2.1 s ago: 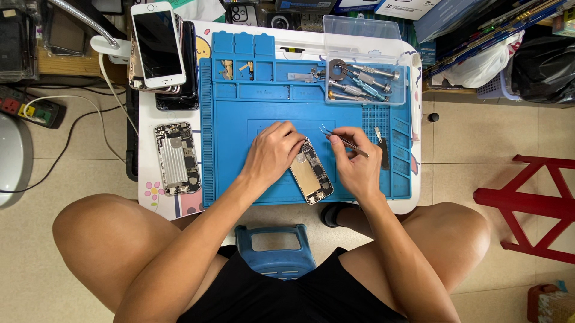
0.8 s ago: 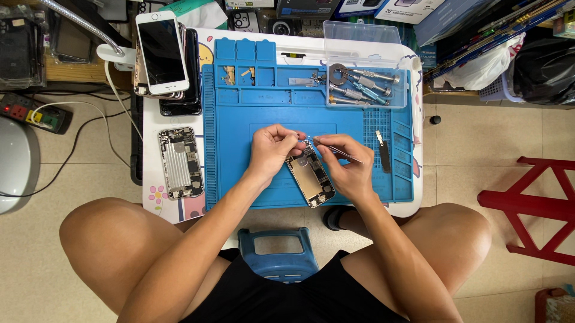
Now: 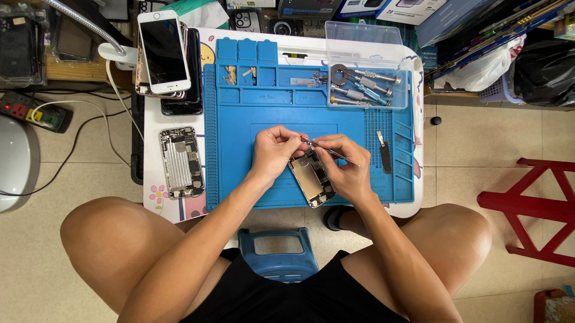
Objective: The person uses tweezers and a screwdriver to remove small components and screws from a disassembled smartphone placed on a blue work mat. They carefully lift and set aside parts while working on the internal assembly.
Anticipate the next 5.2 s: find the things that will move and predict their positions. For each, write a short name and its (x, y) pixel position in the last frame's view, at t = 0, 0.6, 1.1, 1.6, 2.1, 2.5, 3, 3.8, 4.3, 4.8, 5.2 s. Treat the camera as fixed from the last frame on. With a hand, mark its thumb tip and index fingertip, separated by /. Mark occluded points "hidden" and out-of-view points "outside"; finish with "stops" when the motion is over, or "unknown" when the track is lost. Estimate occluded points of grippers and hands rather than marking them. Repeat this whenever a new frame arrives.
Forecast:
curved metal tweezers: (336, 153) (336, 153) (336, 153) (342, 149) (348, 145) (349, 141) (347, 139) (349, 138) (334, 143) (339, 133) (338, 132)
tiny silver phone component: (306, 141) (308, 140) (309, 141) (311, 139) (313, 138) (314, 135) (312, 139) (316, 133) (315, 118) stops
left hand: (302, 140)/(303, 138) (303, 140)/(303, 137) (306, 140)/(304, 138) (309, 139)/(305, 129) (311, 140)/(306, 126) (309, 140)/(306, 123) (309, 142)/(307, 124) (303, 138)/(300, 118) (297, 137)/(295, 114) stops
right hand: (317, 147)/(320, 147) (318, 146)/(320, 146) (320, 146)/(320, 146) (322, 144)/(323, 142) (330, 141)/(330, 138) (334, 138)/(333, 135) (330, 140)/(328, 136) (331, 137)/(330, 132) (324, 131)/(317, 132) (329, 125)/(327, 126) (326, 126)/(324, 123)

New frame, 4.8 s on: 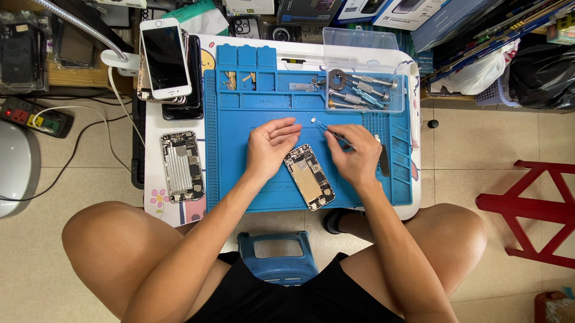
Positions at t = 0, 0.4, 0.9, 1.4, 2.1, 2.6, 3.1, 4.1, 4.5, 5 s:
curved metal tweezers: (338, 136) (337, 135) (339, 129) (341, 129) (344, 125) (338, 133) stops
left hand: (296, 140)/(294, 118) (295, 137)/(294, 121) (290, 139)/(294, 120) (296, 141)/(293, 121) (307, 144)/(295, 125) stops
right hand: (328, 129)/(326, 129) (324, 129)/(323, 127) (328, 124)/(329, 120) (328, 122)/(327, 120) (330, 120)/(329, 117) (324, 127)/(323, 127) (329, 125)/(329, 121) stops

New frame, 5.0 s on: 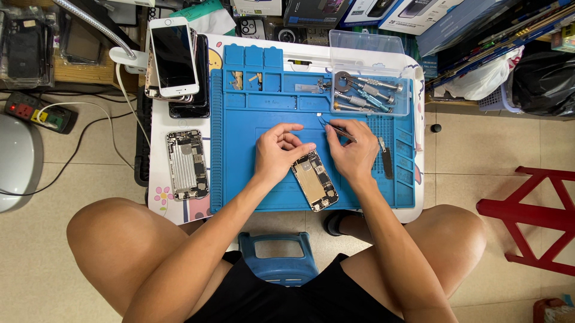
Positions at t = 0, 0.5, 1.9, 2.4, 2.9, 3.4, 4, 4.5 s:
curved metal tweezers: (341, 132) (339, 131) (350, 132) (342, 151) (335, 153) stops
left hand: (313, 148)/(302, 128) (313, 149)/(303, 128) (295, 124)/(296, 117) (304, 130)/(304, 117) (306, 132)/(305, 121) stops
right hand: (329, 124)/(330, 122) (327, 124)/(328, 122) (340, 129)/(335, 124) (327, 147)/(322, 144) (322, 149)/(317, 149) stops

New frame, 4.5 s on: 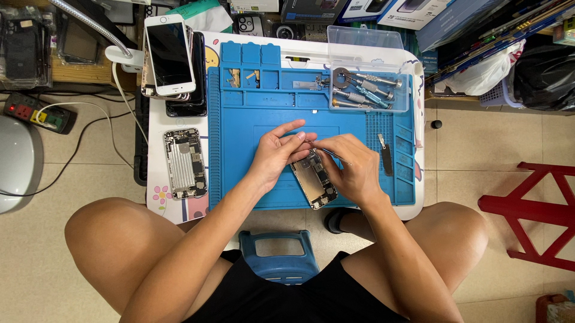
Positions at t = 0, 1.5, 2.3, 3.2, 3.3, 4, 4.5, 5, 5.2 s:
curved metal tweezers: (331, 154) (327, 155) (327, 157) (329, 156) (328, 156) (327, 154) (332, 152) (341, 123) (341, 122)
left hand: (305, 135)/(305, 121) (298, 133)/(309, 121) (302, 133)/(309, 120) (305, 134)/(312, 119) (305, 133)/(312, 119) (299, 132)/(309, 124) (303, 132)/(311, 120) (304, 151)/(305, 138) (301, 151)/(304, 142)
right hand: (319, 147)/(313, 147) (322, 148)/(312, 147) (319, 151)/(311, 148) (320, 150)/(311, 146) (320, 150)/(312, 146) (320, 150)/(311, 148) (320, 148)/(313, 145) (333, 119)/(331, 115) (334, 118)/(331, 114)

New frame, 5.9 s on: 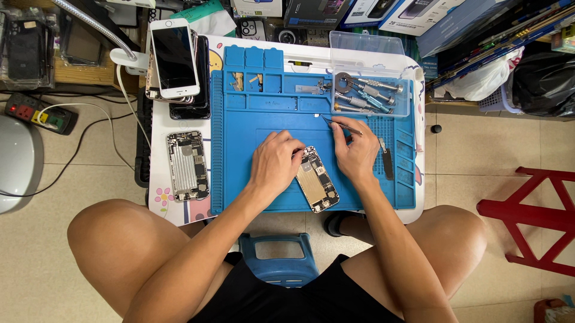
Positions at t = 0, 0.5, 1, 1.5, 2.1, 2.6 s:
curved metal tweezers: (344, 127) (344, 126) (350, 128) (353, 144) (350, 147) (337, 157)
left hand: (300, 153)/(302, 151) (301, 151)/(302, 149) (305, 145)/(307, 145) (313, 159)/(312, 149) (314, 144)/(316, 134) (321, 142)/(318, 133)
right hand: (335, 122)/(332, 118) (336, 122)/(334, 117) (338, 123)/(337, 119) (348, 146)/(346, 135) (343, 156)/(342, 139) (339, 167)/(334, 151)

